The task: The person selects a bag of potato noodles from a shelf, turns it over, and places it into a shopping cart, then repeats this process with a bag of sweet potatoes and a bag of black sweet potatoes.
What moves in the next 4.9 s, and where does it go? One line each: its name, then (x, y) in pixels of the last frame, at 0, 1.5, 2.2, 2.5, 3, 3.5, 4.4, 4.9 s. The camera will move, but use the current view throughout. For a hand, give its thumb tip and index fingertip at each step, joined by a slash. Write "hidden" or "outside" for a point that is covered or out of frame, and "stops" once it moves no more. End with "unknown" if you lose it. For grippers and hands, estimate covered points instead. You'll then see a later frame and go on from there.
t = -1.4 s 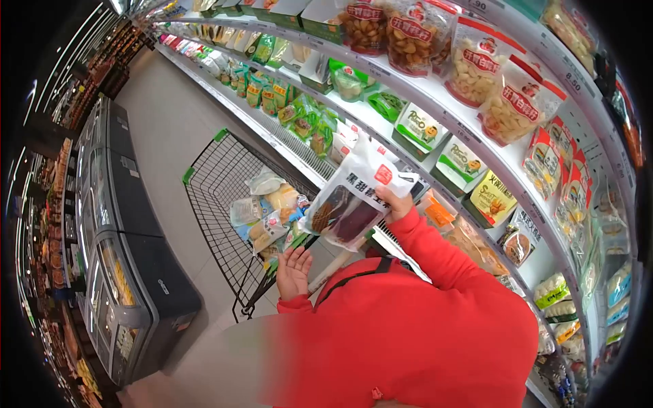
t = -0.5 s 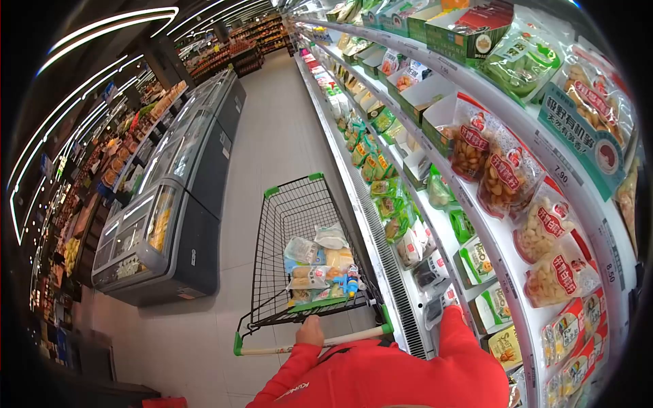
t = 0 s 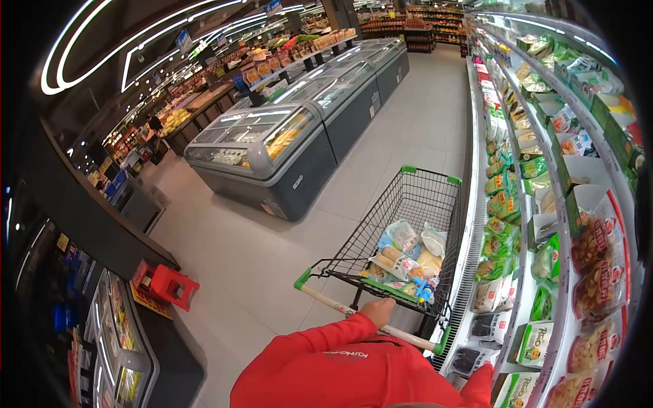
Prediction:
black wire shopping cart with green trim: (396, 250) (407, 220) (430, 175) (433, 150) (437, 120) (442, 104) (446, 83) (445, 74)
left hand: (389, 307)/(390, 305) (365, 245)/(361, 245) (382, 194)/(381, 196) (392, 171)/(390, 172) (416, 137)/(411, 140) (427, 117)/(423, 118) (432, 90)/(429, 93) (433, 83)/(430, 84)
right hand: (488, 353)/(491, 359) (433, 286)/(437, 281) (448, 233)/(451, 231) (451, 198)/(455, 199) (460, 155)/(463, 156) (464, 131)/(465, 132) (464, 101)/(464, 102) (460, 90)/(461, 91)

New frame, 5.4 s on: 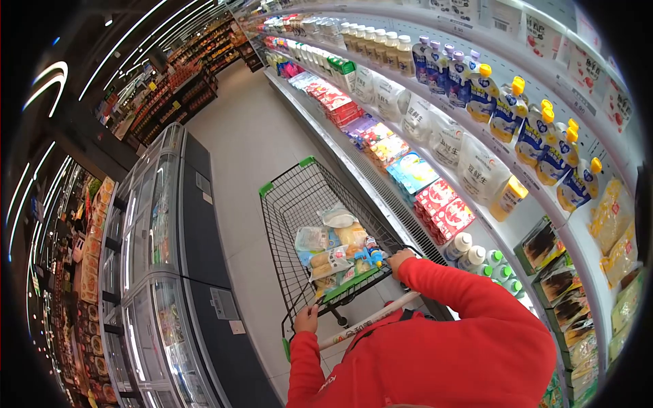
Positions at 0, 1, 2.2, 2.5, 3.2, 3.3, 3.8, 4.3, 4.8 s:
black wire shopping cart with green trim: (322, 240) (260, 154) (238, 105) (235, 99) (232, 88) (232, 87) (228, 83) (228, 79) (227, 76)
left hand: (315, 306)/(312, 309) (256, 190)/(257, 193) (233, 126)/(235, 127) (229, 119)/(231, 119) (222, 105)/(223, 106) (221, 103)/(222, 104) (218, 98)/(219, 99) (218, 92)/(219, 93) (217, 88)/(217, 89)
right hand: (397, 273)/(394, 266) (311, 163)/(312, 162) (268, 102)/(269, 103) (262, 98)/(263, 98) (250, 89)/(251, 89) (249, 88)/(249, 88) (242, 84)/(243, 84) (241, 80)/(241, 81) (236, 78)/(237, 79)

